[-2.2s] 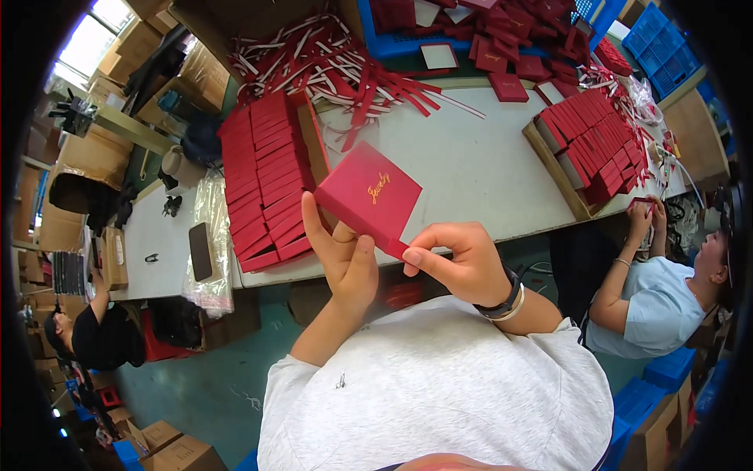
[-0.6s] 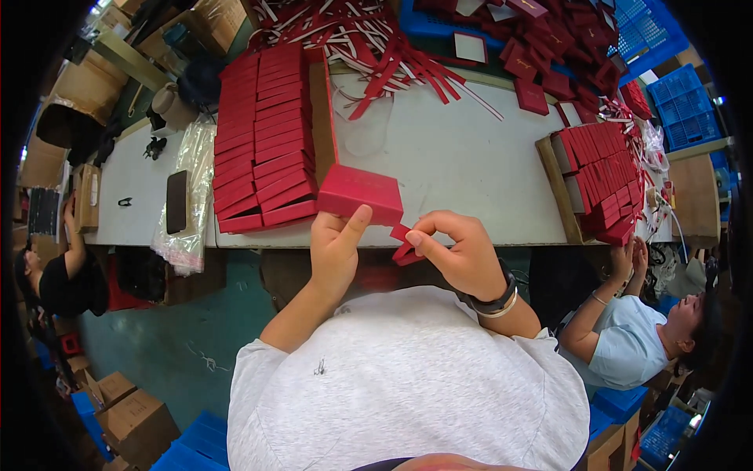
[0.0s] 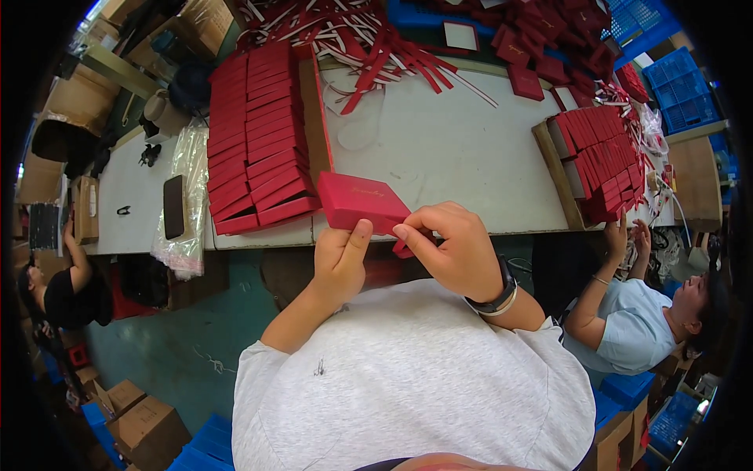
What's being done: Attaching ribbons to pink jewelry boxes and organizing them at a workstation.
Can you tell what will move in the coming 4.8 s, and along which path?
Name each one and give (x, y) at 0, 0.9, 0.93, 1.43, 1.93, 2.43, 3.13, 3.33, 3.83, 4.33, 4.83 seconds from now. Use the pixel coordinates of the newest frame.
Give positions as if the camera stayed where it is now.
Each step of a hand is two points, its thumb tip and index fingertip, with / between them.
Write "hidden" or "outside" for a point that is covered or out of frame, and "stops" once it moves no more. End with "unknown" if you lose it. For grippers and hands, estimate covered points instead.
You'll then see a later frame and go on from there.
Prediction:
pink jewelry box with gold lettering: (362, 203) (256, 220) (243, 233) (168, 264) (222, 212) (236, 207) (275, 204) (288, 206) (299, 210) (306, 217) (332, 242)
red ribbon strip: (401, 244) (339, 251) (337, 260) (281, 266) (322, 230) (346, 211) (353, 215) (355, 212) (360, 204) (365, 213) (381, 249)
left hand: (361, 219)/(384, 222) (281, 249)/(253, 231) (281, 249)/(253, 231) (180, 302)/(161, 282) (221, 223)/(219, 211) (233, 220)/(234, 207) (235, 229)/(247, 199) (236, 226)/(251, 199) (244, 222)/(260, 204) (242, 224)/(259, 208) (266, 227)/(303, 212)
right hand: (402, 231)/(408, 235) (384, 269)/(380, 247) (378, 271)/(371, 248) (375, 248)/(372, 235) (461, 237)/(482, 230) (471, 204)/(482, 201) (451, 178)/(460, 181) (444, 174)/(451, 176) (426, 178)/(433, 181) (422, 183)/(429, 186) (385, 209)/(393, 211)

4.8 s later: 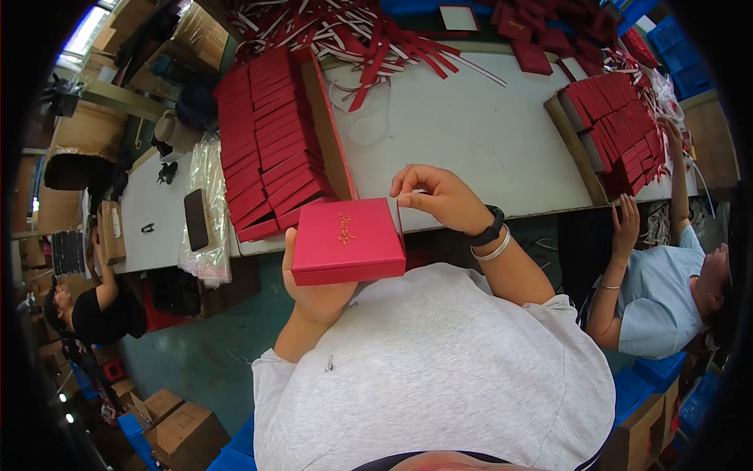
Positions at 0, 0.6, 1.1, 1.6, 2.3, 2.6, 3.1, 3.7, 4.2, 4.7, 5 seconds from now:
pink jewelry box with gold lettering: (348, 239) (334, 241) (328, 238) (368, 265) (444, 173) (451, 169) (436, 173) (426, 200) (431, 163) (407, 178) (375, 178)
red ribbon strip: (398, 241) (385, 244) (376, 243) (422, 248) (477, 193) (481, 190) (463, 196) (448, 218) (450, 188) (438, 206) (417, 214)
left hand: (282, 230)/(315, 213) (273, 234)/(307, 213) (289, 243)/(316, 212) (317, 230)/(353, 215) (358, 174)/(413, 161) (436, 178)/(409, 134) (472, 224)/(374, 140) (410, 239)/(389, 135) (359, 175)/(322, 149) (449, 244)/(334, 169) (420, 226)/(288, 164)
right hand: (400, 201)/(408, 202) (392, 197)/(400, 195) (387, 200)/(394, 199) (425, 231)/(429, 224) (478, 211)/(486, 208) (474, 206)/(482, 205) (456, 215)/(462, 210) (448, 241)/(458, 233) (442, 207)/(455, 205) (433, 222)/(441, 216) (435, 222)/(442, 210)

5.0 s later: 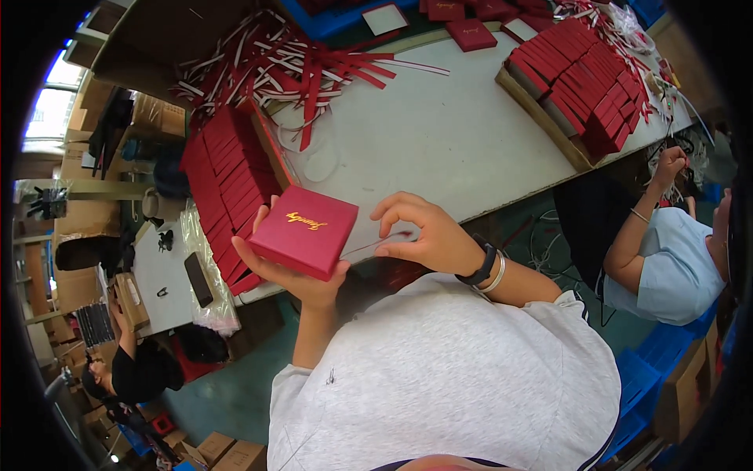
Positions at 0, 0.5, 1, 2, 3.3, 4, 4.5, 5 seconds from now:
pink jewelry box with gold lettering: (304, 231) (287, 226) (281, 225) (292, 233) (312, 232) (332, 232) (301, 272) (302, 271)
red ribbon strip: (356, 251) (340, 227) (334, 232) (334, 230) (344, 235) (349, 239) hidden hidden
left hand: (355, 266)/(232, 238) (306, 251)/(225, 216) (295, 236)/(231, 219) (277, 260)/(249, 226) (260, 268)/(284, 206) (277, 243)/(328, 203) (287, 301)/(308, 211) (273, 273)/(279, 243)
right hand: (382, 251)/(388, 236) (386, 237)/(382, 217) (388, 224)/(395, 220) (377, 204)/(385, 200) (359, 222)/(367, 216) (347, 255)/(340, 194) (351, 292)/(323, 233) (356, 303)/(324, 245)

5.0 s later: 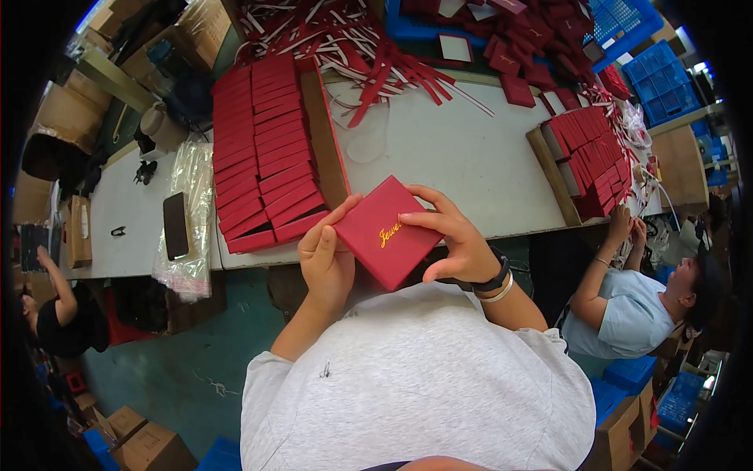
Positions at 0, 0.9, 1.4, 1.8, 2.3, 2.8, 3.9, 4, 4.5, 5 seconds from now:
pink jewelry box with gold lettering: (389, 232) (312, 59) (295, 68) (301, 67) stops
pink jewelry box with gold lettering: (516, 91) (516, 91) (516, 91) (516, 91) (508, 85) (407, 165) (350, 245) (358, 240) (409, 235) (385, 238)
red ribbon strip with white backing: hidden hidden hidden hidden hidden hidden (372, 108) (395, 106) (428, 205) (416, 217)
left hand: (326, 231)/(342, 201) (250, 293)/(249, 285) (240, 320)/(243, 310) (252, 308)/(255, 300) (276, 294)/(279, 285) (346, 194)/(359, 184) (355, 263)/(355, 248) (357, 254)/(362, 246) (411, 232)/(411, 226) (392, 242)/(390, 238)
right hand: (418, 281)/(402, 216) (323, 48)/(333, 15) (289, 69)/(313, 42) (427, 51)/(444, 47) (493, 97)/(523, 90) (410, 202)/(412, 128) (385, 111)/(384, 107) (403, 112)/(405, 106) (445, 214)/(441, 208) (418, 229)/(404, 199)

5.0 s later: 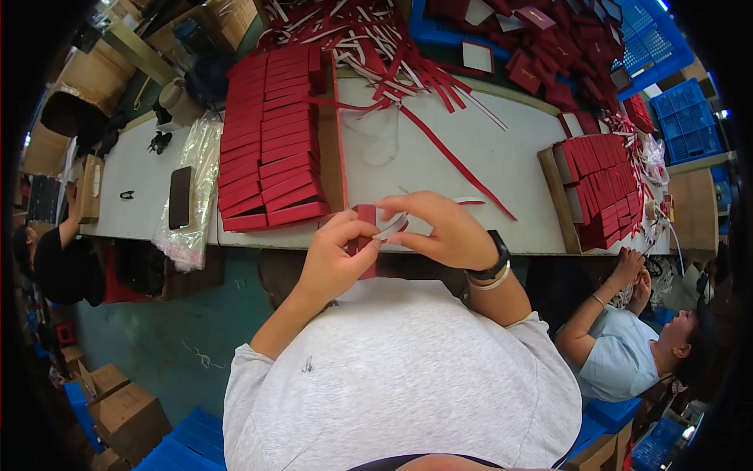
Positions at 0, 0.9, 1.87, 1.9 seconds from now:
pink jewelry box with gold lettering: (365, 238) (348, 238) stops
red ribbon strip with white backing: (400, 221) (412, 203) (406, 193) (406, 193)
right hand: (399, 234)/(389, 202) (384, 240)/(382, 230) (384, 249)/(386, 238) (384, 249)/(386, 238)

